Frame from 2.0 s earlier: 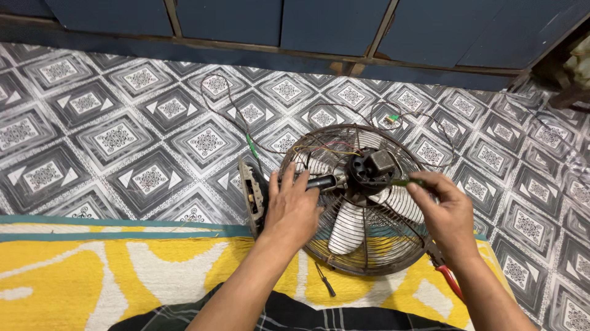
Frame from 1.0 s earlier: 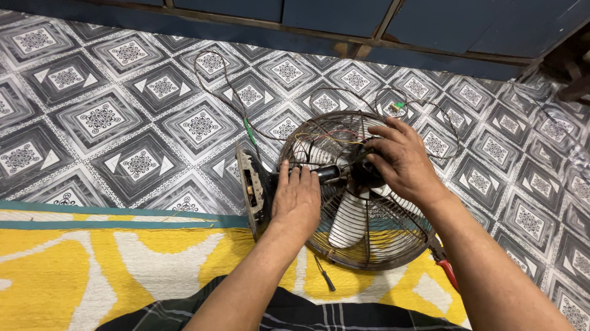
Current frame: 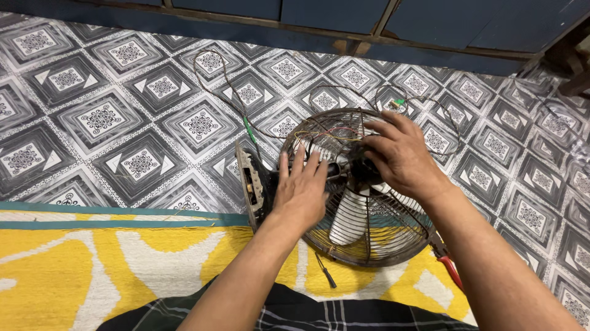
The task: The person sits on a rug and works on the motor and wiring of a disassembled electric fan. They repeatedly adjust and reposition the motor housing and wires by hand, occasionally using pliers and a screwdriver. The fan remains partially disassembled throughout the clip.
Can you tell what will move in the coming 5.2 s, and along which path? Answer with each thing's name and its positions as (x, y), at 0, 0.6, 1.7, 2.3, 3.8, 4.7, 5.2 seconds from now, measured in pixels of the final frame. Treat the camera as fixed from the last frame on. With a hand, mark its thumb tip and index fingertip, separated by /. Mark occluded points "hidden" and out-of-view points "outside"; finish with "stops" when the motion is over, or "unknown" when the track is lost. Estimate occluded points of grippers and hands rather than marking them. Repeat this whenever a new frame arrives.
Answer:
green-handled screwdriver: (361, 147) hidden hidden hidden hidden (440, 189) (390, 146)
left hand: (324, 197)/(323, 162) (353, 163)/(352, 159) (351, 163)/(352, 155) (357, 163)/(357, 155) (356, 159)/(353, 154) (354, 162)/(355, 153) (372, 162)/(371, 152)
right hand: (368, 155)/(363, 142) (364, 161)/(353, 141) (357, 159)/(355, 147) (359, 155)/(358, 141) (359, 156)/(360, 139) (362, 159)/(358, 143) (382, 166)/(381, 159)

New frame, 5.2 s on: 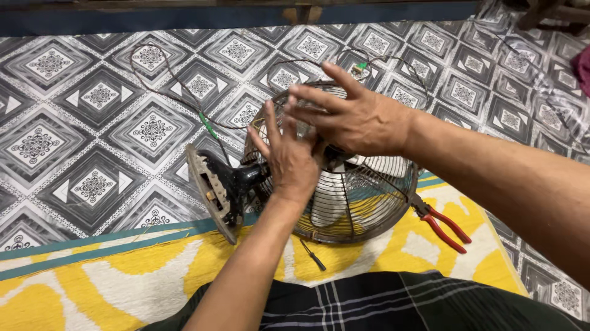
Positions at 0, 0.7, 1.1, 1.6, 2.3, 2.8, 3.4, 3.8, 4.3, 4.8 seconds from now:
green-handled screwdriver: (341, 120) hidden hidden hidden hidden (393, 139) (387, 144) (384, 149) (383, 152) (378, 107)
left hand: (327, 139)/(324, 128) (322, 137)/(317, 145) (325, 137)/(319, 143) (324, 140)/(322, 147) (330, 126)/(322, 97) (318, 172)/(311, 147) (313, 164)/(305, 138) (307, 158)/(300, 133) (306, 153)/(304, 133) (310, 157)/(303, 129)
right hand: (336, 142)/(334, 135) (324, 140)/(324, 130) (327, 137)/(325, 133) (323, 140)/(331, 131) (395, 145)/(405, 133) (404, 147)/(409, 134) (401, 153)/(406, 141) (400, 159)/(405, 145) (398, 161)/(405, 145) (395, 111)/(398, 98)

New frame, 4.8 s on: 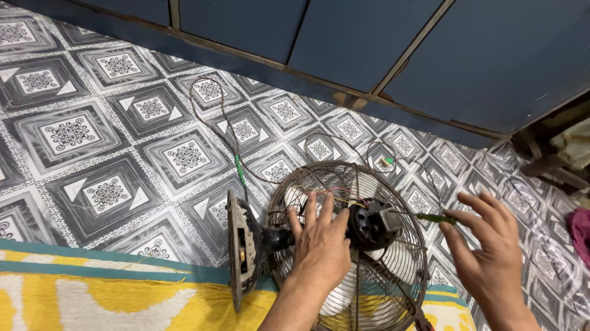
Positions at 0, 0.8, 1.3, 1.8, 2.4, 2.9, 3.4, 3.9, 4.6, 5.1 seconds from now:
green-handled screwdriver: (426, 217) (535, 264) (444, 214) (375, 206) hidden hidden hidden hidden hidden hidden
left hand: (346, 243)/(344, 212) (424, 267)/(439, 210) (352, 243)/(360, 217) (357, 222)/(366, 204) (345, 225)/(345, 193) (328, 207)/(321, 168) (319, 215)/(313, 173) (327, 209)/(312, 177) (327, 223)/(321, 181) (334, 217)/(320, 181)
right hand: (443, 227)/(447, 216) (568, 279)/(582, 260) (451, 218)/(459, 204) (380, 214)/(377, 200) (366, 216)/(355, 201) (350, 230)/(345, 210) (347, 242)/(339, 223) (345, 236)/(345, 222) (344, 234)/(342, 218) (349, 232)/(342, 217)

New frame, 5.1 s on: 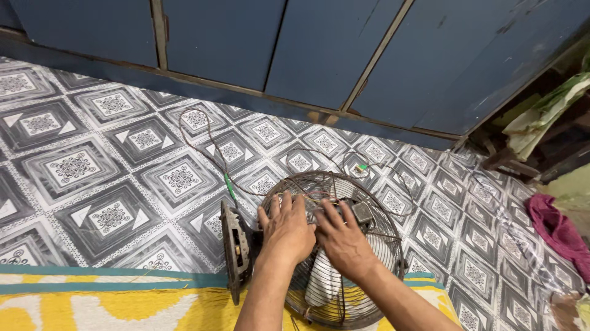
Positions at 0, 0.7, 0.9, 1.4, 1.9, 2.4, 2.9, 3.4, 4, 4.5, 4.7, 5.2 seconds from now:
green-handled screwdriver: hidden hidden (393, 200) (378, 209) (361, 206) (356, 205) (354, 208) (353, 208) (370, 206) (365, 205) (353, 207) (337, 207)
left hand: (311, 224)/(297, 193) (313, 224)/(296, 193) (310, 223)/(297, 192) (319, 227)/(314, 189) (330, 211)/(325, 174) (327, 210)/(318, 177) (322, 212)/(310, 180) (331, 212)/(320, 182) (308, 236)/(311, 196) (306, 237)/(298, 200) (305, 230)/(292, 194) (303, 227)/(285, 193)
right hand: (327, 238)/(321, 225) (348, 214)/(347, 202) (408, 193)/(405, 185) (396, 208)/(391, 203) (379, 205)/(372, 200) (374, 203)/(365, 200) (373, 206)/(362, 202) (369, 208)/(361, 203) (380, 205)/(374, 201) (366, 211)/(364, 202) (352, 214)/(351, 204) (337, 214)/(337, 204)

